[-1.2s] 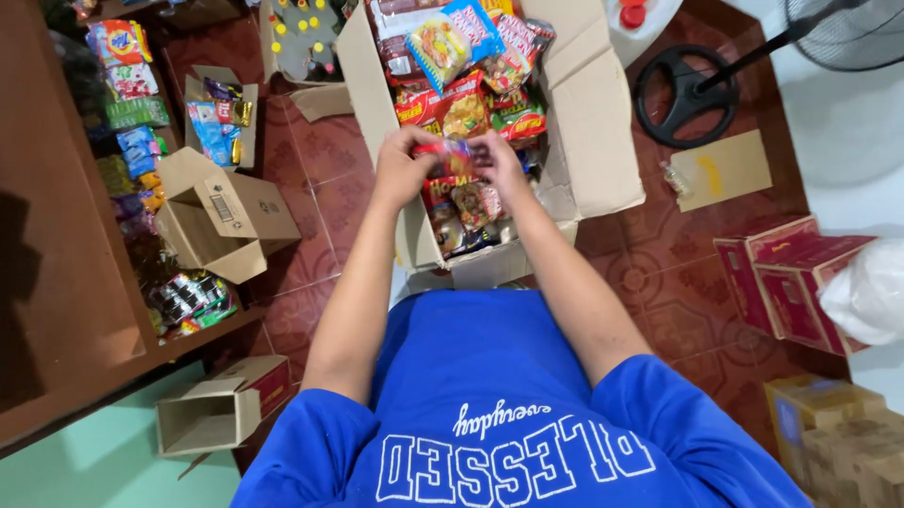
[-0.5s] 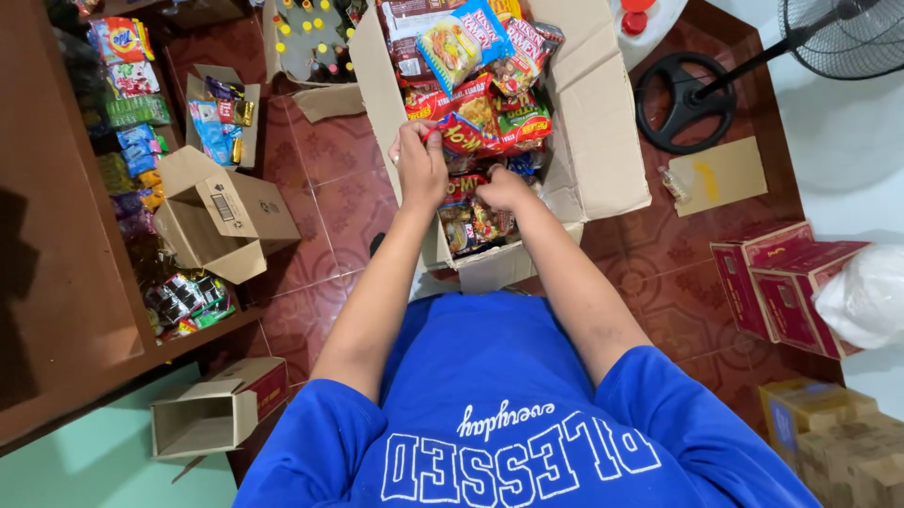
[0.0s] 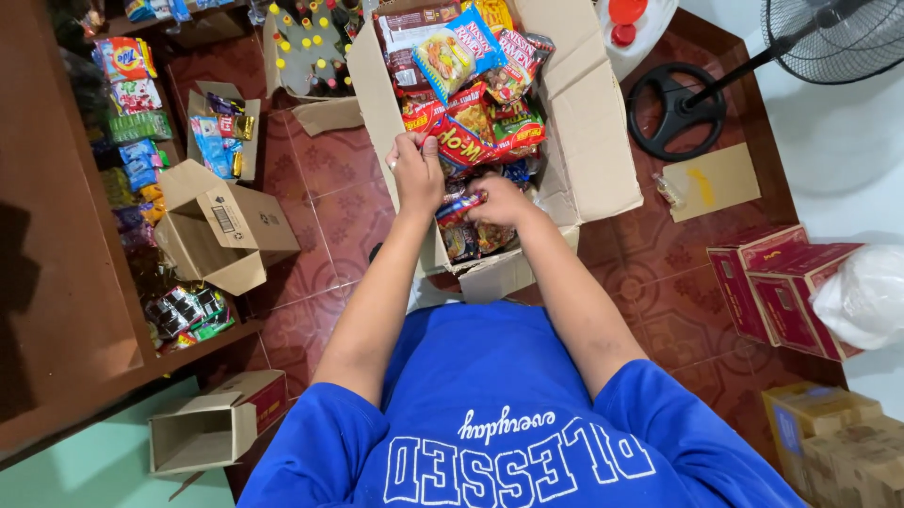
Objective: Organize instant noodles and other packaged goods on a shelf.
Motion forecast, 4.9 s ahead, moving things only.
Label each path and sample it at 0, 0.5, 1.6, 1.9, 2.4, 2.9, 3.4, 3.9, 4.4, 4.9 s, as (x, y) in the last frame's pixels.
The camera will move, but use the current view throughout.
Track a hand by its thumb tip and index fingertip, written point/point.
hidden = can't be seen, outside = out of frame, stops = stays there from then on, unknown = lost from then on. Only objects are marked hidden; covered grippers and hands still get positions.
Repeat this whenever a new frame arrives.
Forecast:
stack of red Ho-Mi instant noodle packets: (459, 144) (465, 173) (491, 167) (491, 165) (490, 168) (392, 185) (204, 266) (71, 329) (8, 292) outside
left hand: (432, 139)/(423, 141) (426, 143)/(422, 130) (466, 168)/(471, 157) (464, 144)/(467, 152) (454, 143)/(467, 142) (339, 176)/(365, 164) (131, 291)/(160, 255) outside/(35, 325) outside outside
right hand: (469, 222)/(468, 200) (483, 169)/(481, 157) (501, 150)/(492, 147) (500, 149)/(493, 144) (530, 137)/(500, 140) (422, 140)/(397, 147) (193, 212)/(185, 230) (50, 277)/(54, 291) outside/(1, 252) outside

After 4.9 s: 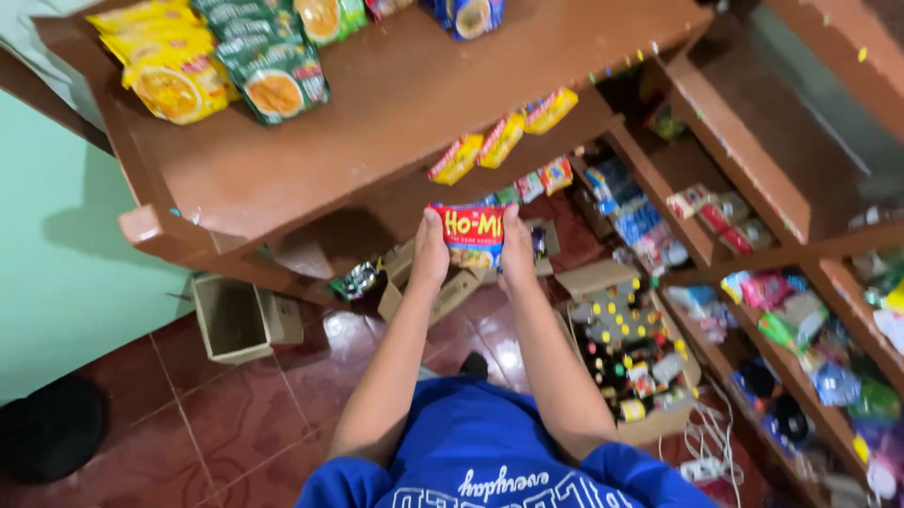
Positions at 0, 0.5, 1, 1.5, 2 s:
stack of red Ho-Mi instant noodle packets: (472, 234) (442, 160) (415, 48) outside outside
left hand: (427, 210)/(449, 212) (395, 138)/(420, 146) (416, 83)/(378, 40) (387, 26)/outside (384, 21)/outside
right hand: (515, 207)/(486, 209) (456, 164)/(477, 132) (426, 66)/(441, 34) (399, 18)/outside (394, 31)/outside

